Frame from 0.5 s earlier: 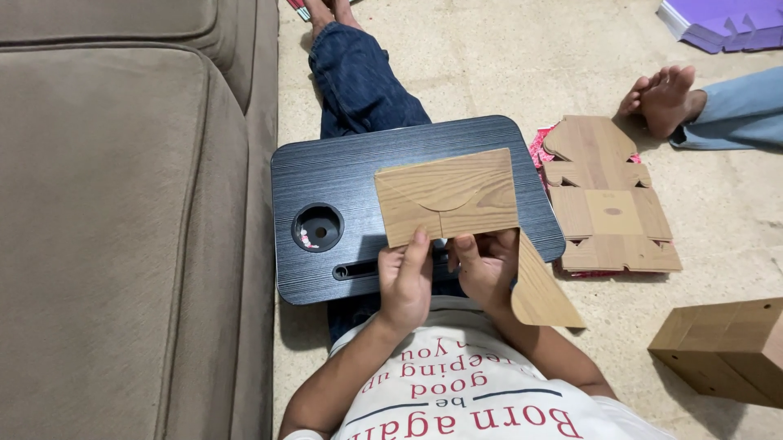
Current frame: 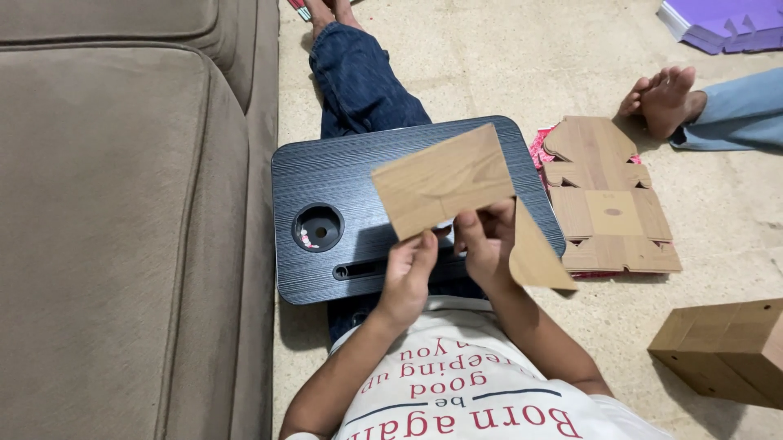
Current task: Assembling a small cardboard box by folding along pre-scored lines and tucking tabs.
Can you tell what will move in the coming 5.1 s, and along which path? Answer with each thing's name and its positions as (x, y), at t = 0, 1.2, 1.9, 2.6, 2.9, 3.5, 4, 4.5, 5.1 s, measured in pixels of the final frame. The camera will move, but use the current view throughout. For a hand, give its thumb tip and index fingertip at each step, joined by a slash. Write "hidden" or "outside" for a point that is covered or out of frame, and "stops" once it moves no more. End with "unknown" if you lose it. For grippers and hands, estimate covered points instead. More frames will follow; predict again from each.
small wood-patterned cardboard box: (448, 191) (438, 156) (443, 186) (451, 216) (448, 210) (427, 190) (424, 189) (427, 184) (427, 179)
left hand: (427, 240)/(446, 230) (408, 186)/(363, 166) (420, 226)/(419, 215) (426, 208)/(419, 211) (424, 209)/(415, 212) (424, 215)/(415, 219) (375, 179)/(369, 168) (391, 184)/(373, 162) (347, 109)/(363, 108)
right hand: (466, 215)/(474, 209) (442, 249)/(428, 235) (466, 222)/(463, 215) (473, 207)/(491, 188) (463, 206)/(480, 188) (447, 211)/(446, 207) (460, 169)/(466, 169) (488, 105)/(483, 112) (463, 101)/(445, 92)

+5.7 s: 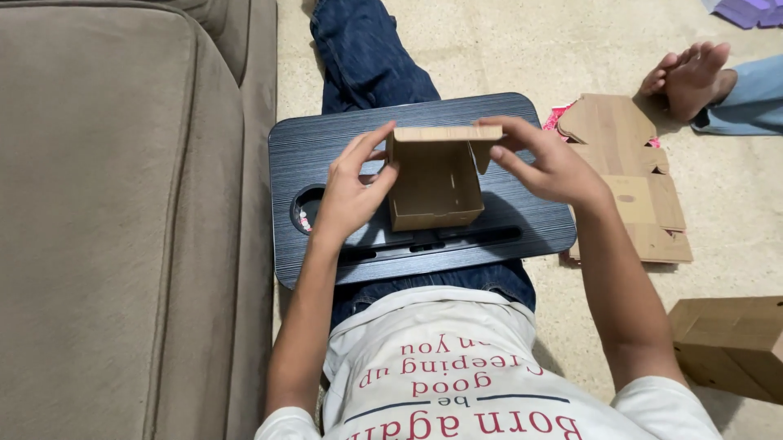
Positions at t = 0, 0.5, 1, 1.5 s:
right hand: (492, 154)/(480, 124) (492, 170)/(475, 139) (488, 174)/(472, 144) (486, 177)/(470, 147)

